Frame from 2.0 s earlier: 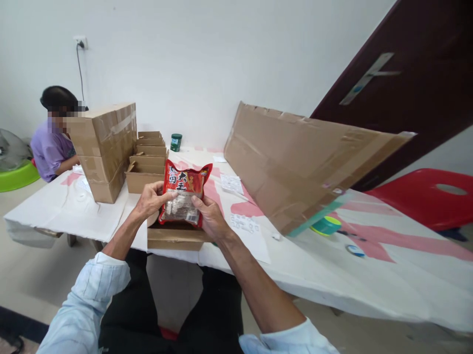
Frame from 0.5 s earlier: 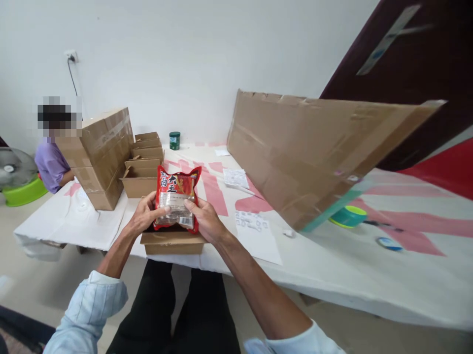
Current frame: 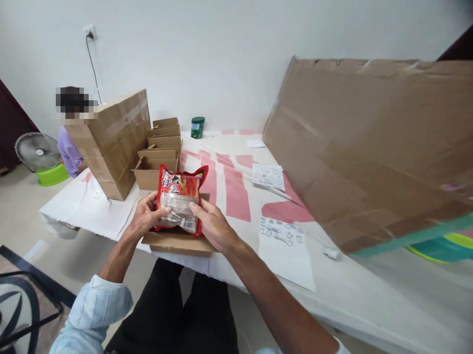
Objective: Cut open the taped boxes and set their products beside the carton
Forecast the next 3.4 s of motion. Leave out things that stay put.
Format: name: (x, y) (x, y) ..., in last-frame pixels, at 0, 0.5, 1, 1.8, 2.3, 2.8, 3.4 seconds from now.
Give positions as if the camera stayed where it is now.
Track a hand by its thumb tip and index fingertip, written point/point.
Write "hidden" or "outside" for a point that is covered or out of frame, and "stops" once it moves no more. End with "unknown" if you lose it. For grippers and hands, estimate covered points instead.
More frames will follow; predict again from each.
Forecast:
red snack packet: (180, 200) (176, 206) (178, 206) (160, 160) (147, 169) (136, 182) (156, 182)
left hand: (173, 211)/(170, 196) (171, 214)/(172, 201) (171, 213)/(173, 201) (144, 196)/(146, 159) (143, 188)/(139, 170) (137, 190)/(132, 182) (153, 189)/(150, 185)
right hand: (186, 202)/(180, 198) (180, 208)/(180, 206) (182, 207)/(182, 207) (168, 176)/(172, 160) (171, 191)/(176, 172) (202, 209)/(204, 211) (218, 215)/(206, 217)

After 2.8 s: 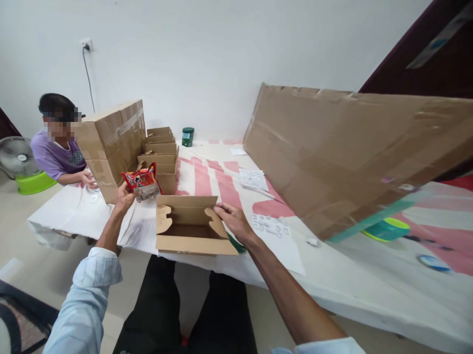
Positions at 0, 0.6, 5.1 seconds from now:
red snack packet: (142, 183) (158, 184) (165, 189)
left hand: (143, 191)/(137, 183) (155, 191)/(152, 187) (165, 195)/(165, 196)
right hand: (210, 206)/(209, 209) (225, 211)/(210, 215) (211, 251)/(221, 221)

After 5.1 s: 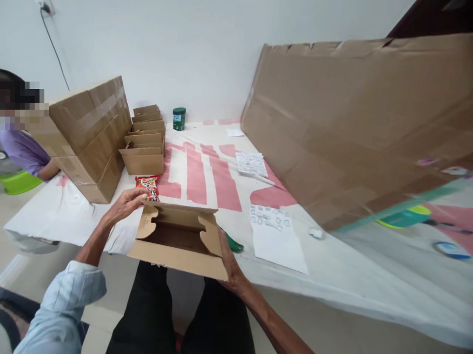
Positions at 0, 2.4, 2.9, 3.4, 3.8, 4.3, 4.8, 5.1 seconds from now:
red snack packet: (147, 188) (145, 161) (145, 161) hidden hidden hidden hidden hidden
open cardboard box: (180, 241) hidden hidden (143, 174) (143, 173) (144, 169) (144, 161) (144, 157)
green utility knife: (233, 243) (233, 243) (233, 243) (233, 243) (233, 243) (218, 230) stops
left hand: (146, 196)/(149, 196) (147, 168)/(143, 167) (129, 152)/(131, 155) (144, 189)/(144, 194) (147, 190)/(150, 186) (152, 184)/(150, 181) (152, 173)/(149, 171) (152, 168)/(149, 167)

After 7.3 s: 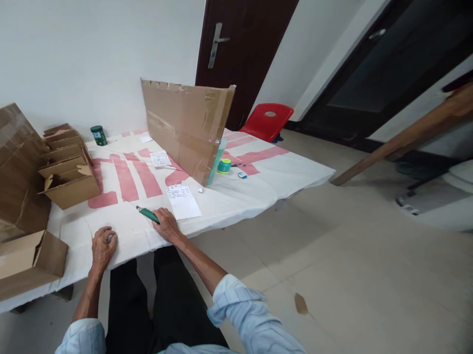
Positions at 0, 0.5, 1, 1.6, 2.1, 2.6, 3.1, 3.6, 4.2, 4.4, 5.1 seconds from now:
green utility knife: (149, 214) (150, 218) (150, 219) (152, 222) (153, 223) (152, 221) (152, 222) (155, 226) (155, 244) (155, 244) hidden
taped small cardboard box: (30, 263) (30, 263) (30, 263) (30, 263) (34, 265) (81, 244) (109, 233) (125, 234) (136, 232) (139, 231) (135, 239)
small white sticker label: hidden hidden hidden hidden hidden hidden hidden hidden (89, 268) (97, 264) (105, 263)
left hand: (114, 236)/(116, 235) (115, 239)/(118, 238) (114, 243)/(118, 242) (120, 254)/(123, 251) outside (39, 271)/(28, 267) (83, 271)/(77, 242) (96, 287)/(82, 246) (108, 289)/(78, 254) (112, 290)/(81, 257) (127, 286)/(92, 251)
right hand: (155, 222)/(151, 216) (157, 224)/(152, 218) (157, 226)/(152, 220) (159, 228)/(154, 222) (159, 228)/(156, 223) (157, 227)/(154, 220) (157, 227)/(154, 220) (156, 229)/(154, 224) (146, 226)/(146, 222) (148, 223)/(149, 220) (102, 258)/(105, 259)

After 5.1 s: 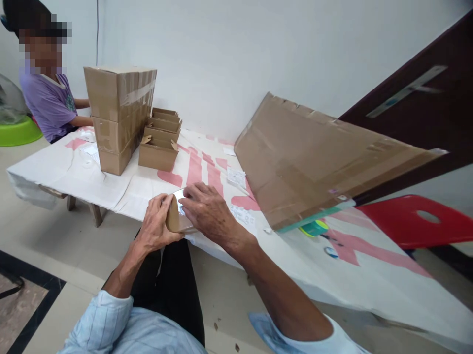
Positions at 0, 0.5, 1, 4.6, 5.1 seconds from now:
small white sticker label: (182, 207) (181, 207) (181, 207) (260, 216) (217, 231)
right hand: (183, 203)/(182, 206) (184, 203)/(183, 209) (185, 202)/(179, 205) (263, 220)/(258, 220) (211, 227)/(208, 218)

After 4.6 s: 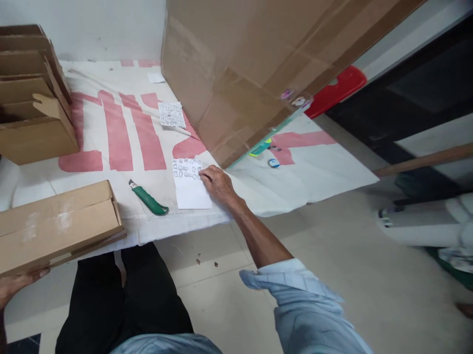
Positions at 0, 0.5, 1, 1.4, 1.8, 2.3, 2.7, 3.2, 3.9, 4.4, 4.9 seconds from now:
green utility knife: (149, 200) (149, 200) (149, 200) (149, 200) (161, 212) (147, 190) (137, 189) (183, 168) (173, 189) (157, 202) (158, 191)
taped small cardboard box: hidden hidden (79, 231) (84, 243) (90, 249) (94, 260) (90, 266) (74, 247) (50, 270) stops
small white sticker label: (200, 173) (153, 240) (132, 248) (127, 262) hidden hidden hidden (148, 233) (129, 307) (118, 321) (124, 313)
right hand: (203, 177)/(199, 179) (145, 238)/(137, 229) (125, 252)/(126, 235) (126, 258)/(129, 244) (148, 229)/(147, 220) (143, 214)/(146, 212) (132, 227)/(135, 221) (171, 205)/(168, 211) (147, 256)/(145, 269) (146, 248)/(138, 268) (163, 218)/(161, 220)

